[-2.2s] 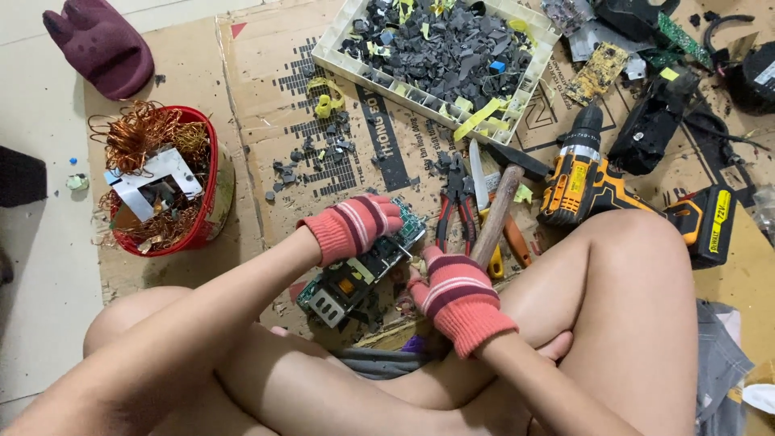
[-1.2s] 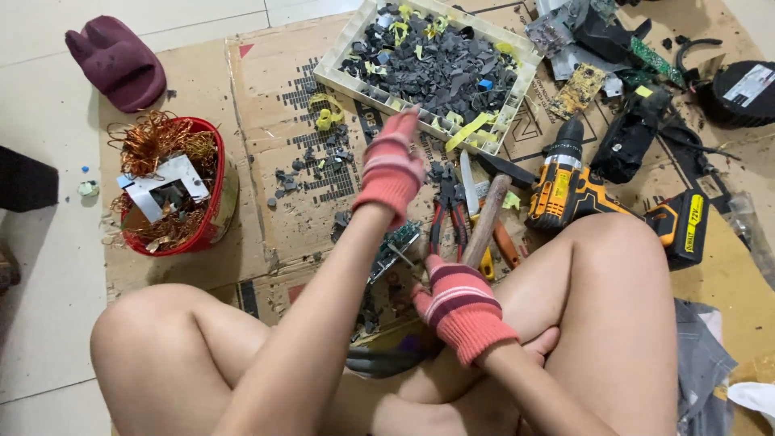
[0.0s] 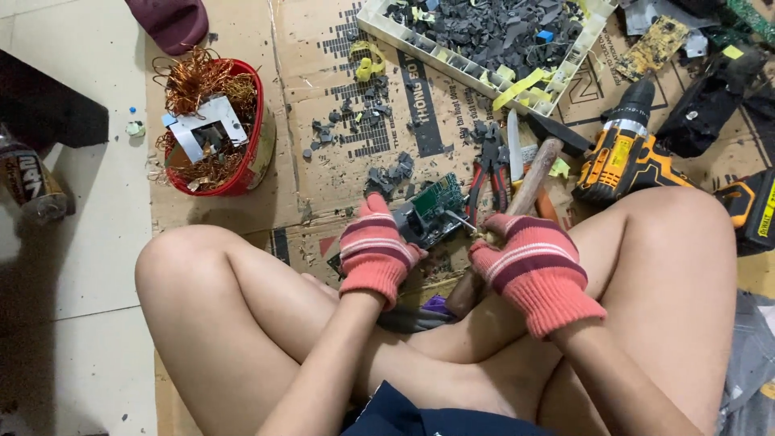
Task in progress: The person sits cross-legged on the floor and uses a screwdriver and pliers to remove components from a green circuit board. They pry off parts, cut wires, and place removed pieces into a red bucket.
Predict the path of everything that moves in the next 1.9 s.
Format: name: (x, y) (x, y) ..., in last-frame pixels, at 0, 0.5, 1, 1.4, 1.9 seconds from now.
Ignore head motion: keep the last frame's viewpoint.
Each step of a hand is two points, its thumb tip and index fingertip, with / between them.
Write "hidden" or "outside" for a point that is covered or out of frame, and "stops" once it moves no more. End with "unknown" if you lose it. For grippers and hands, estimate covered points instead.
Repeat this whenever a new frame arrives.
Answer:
left hand: (418, 251)/(372, 200) (419, 250)/(390, 210) (420, 249)/(400, 221) stops

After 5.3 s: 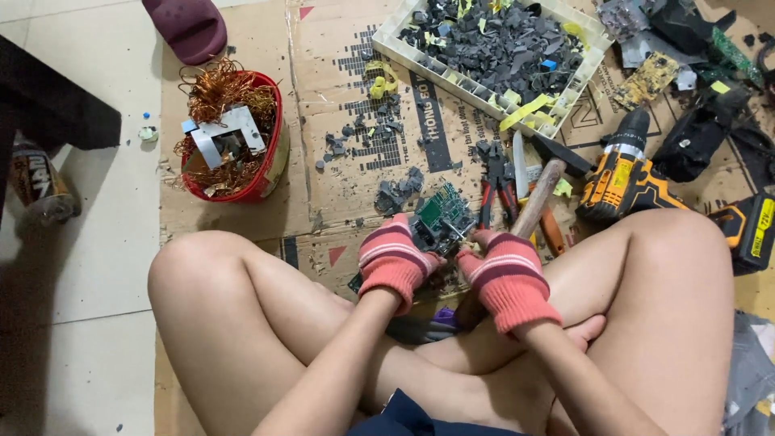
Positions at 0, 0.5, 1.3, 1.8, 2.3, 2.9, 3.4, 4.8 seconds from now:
screwdriver with a yellowish handle: (470, 247) (471, 236) (493, 224) (489, 220) (490, 217) (491, 215) (485, 225) (445, 238)
right hand: (463, 253)/(471, 241) (466, 236)/(467, 234) (501, 228)/(495, 228) (502, 221)/(496, 229) (505, 222)/(500, 224) (492, 222)/(495, 218) (478, 240)/(477, 231) (446, 252)/(459, 235)

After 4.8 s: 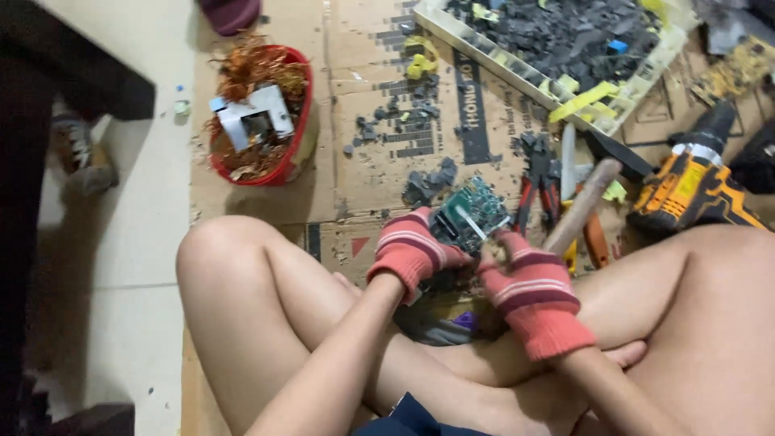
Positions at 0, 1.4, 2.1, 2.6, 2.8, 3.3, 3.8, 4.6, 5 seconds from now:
green circuit board assembly: (453, 230) (414, 237) (415, 219) (416, 220) (415, 214) (418, 190) (441, 202) (484, 179) (473, 197)
screwdriver with a yellowish handle: (492, 249) (458, 262) stops
red and black pliers: (538, 182) (561, 202) (471, 269) (478, 254) (479, 240) (487, 228) (518, 215) (465, 288) (518, 278)
left hand: (466, 259)/(437, 227) (431, 234)/(426, 227) (439, 266)/(401, 211) (426, 259)/(395, 205) (420, 243)/(392, 194) (417, 223)/(399, 178) (426, 208)/(414, 166) (463, 226)/(461, 190) (443, 235)/(448, 188)
right hand: (483, 256)/(498, 238) (539, 237)/(542, 249) (487, 319)/(480, 286) (507, 296)/(502, 287) (503, 287)/(497, 268) (498, 265)/(492, 252) (524, 263)/(555, 229) (507, 306)/(511, 305) (546, 333)/(542, 316)

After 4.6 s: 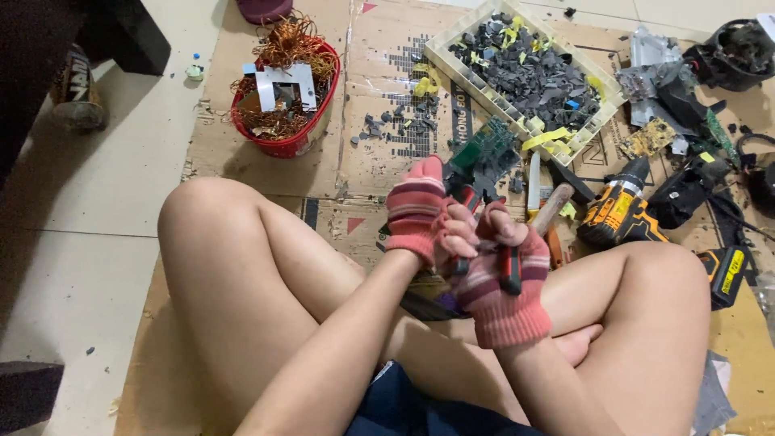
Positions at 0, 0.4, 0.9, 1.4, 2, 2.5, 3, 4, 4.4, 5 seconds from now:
green circuit board assembly: (466, 172) (464, 178) (452, 233) (442, 176) (446, 190) (450, 186) stops
red and black pliers: (482, 212) (508, 224) (523, 231) (489, 230) (521, 215) (513, 225) (500, 247) (483, 252) stops
left hand: (444, 211)/(446, 179) (435, 208)/(443, 169) (427, 264)/(433, 219) (433, 252)/(437, 210) (437, 231)/(430, 186) (445, 217)/(429, 173) (441, 219)/(432, 172) (447, 216)/(435, 173) stops
right hand: (510, 230)/(512, 231) (525, 270)/(519, 263) (530, 218)/(559, 218) (517, 260)/(518, 258) (521, 259)/(544, 227) (513, 278)/(524, 262) (516, 293)/(516, 286) (510, 300)/(482, 273) (513, 294)/(490, 276) (527, 292)/(511, 297)

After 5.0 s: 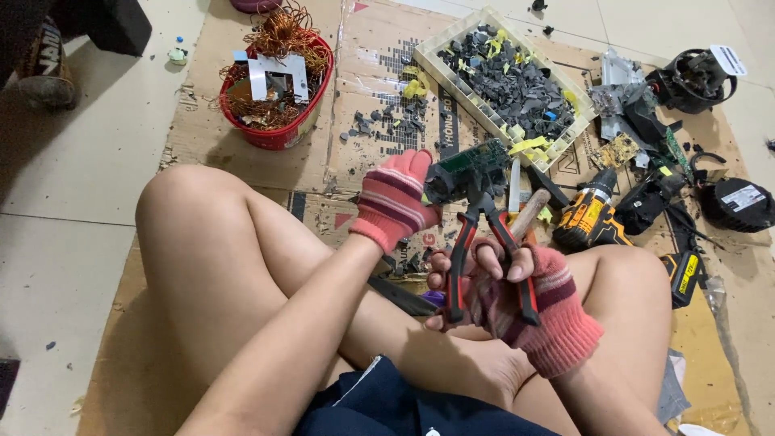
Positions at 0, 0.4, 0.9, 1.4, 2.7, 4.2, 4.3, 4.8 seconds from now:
green circuit board assembly: (446, 179) (443, 178) (441, 171) (441, 172) (422, 199) stops
red and black pliers: (484, 230) (481, 228) (477, 232) (483, 226) (542, 187) (680, 263) (661, 266) (641, 278)
left hand: (440, 206)/(427, 168) (442, 205)/(425, 166) (444, 201)/(422, 162) (440, 201)/(422, 162) (439, 195)/(419, 158) (466, 228)/(469, 214) (460, 231)/(463, 220) (450, 243)/(445, 232)
right hand: (523, 272)/(507, 276) (519, 267)/(505, 270) (511, 274)/(502, 279) (510, 262)/(495, 263) (535, 226)/(541, 203) (528, 275)/(544, 209) (530, 273)/(543, 216) (515, 274)/(523, 227)

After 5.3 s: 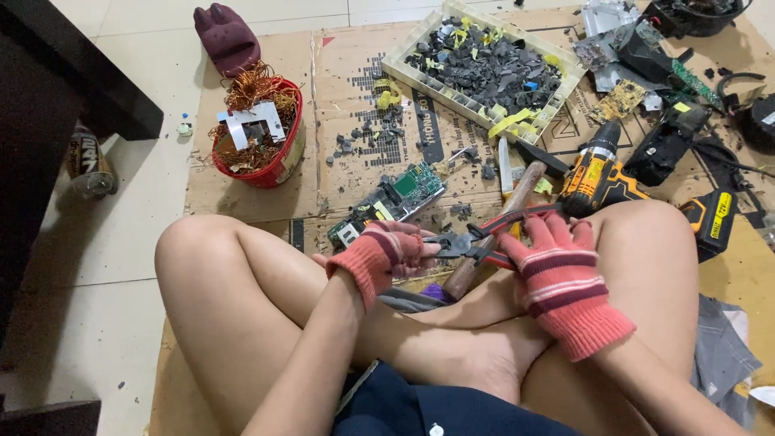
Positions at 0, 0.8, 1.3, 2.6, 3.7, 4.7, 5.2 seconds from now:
green circuit board assembly: (387, 203) (387, 203) (387, 203) (387, 203) (381, 201) (400, 210) (389, 221)
screwdriver with a yellowish handle: (448, 163) (448, 163) (448, 163) (448, 163) (448, 163) (448, 163) (414, 179)
red and black pliers: (482, 243) (453, 204) (453, 204) (453, 204) (453, 204) (533, 152) (524, 175)
left hand: (433, 245)/(430, 235) (417, 221)/(411, 210) (424, 221)/(427, 207) (427, 234)/(425, 218) (381, 230)/(357, 193) (394, 240)/(379, 192) (387, 248)/(380, 200)
right hand: (522, 273)/(504, 243) (464, 235)/(468, 193) (438, 224)/(439, 232) (461, 236)/(452, 234) (444, 194)/(446, 186) (550, 178)/(569, 168) (426, 162)/(452, 171)

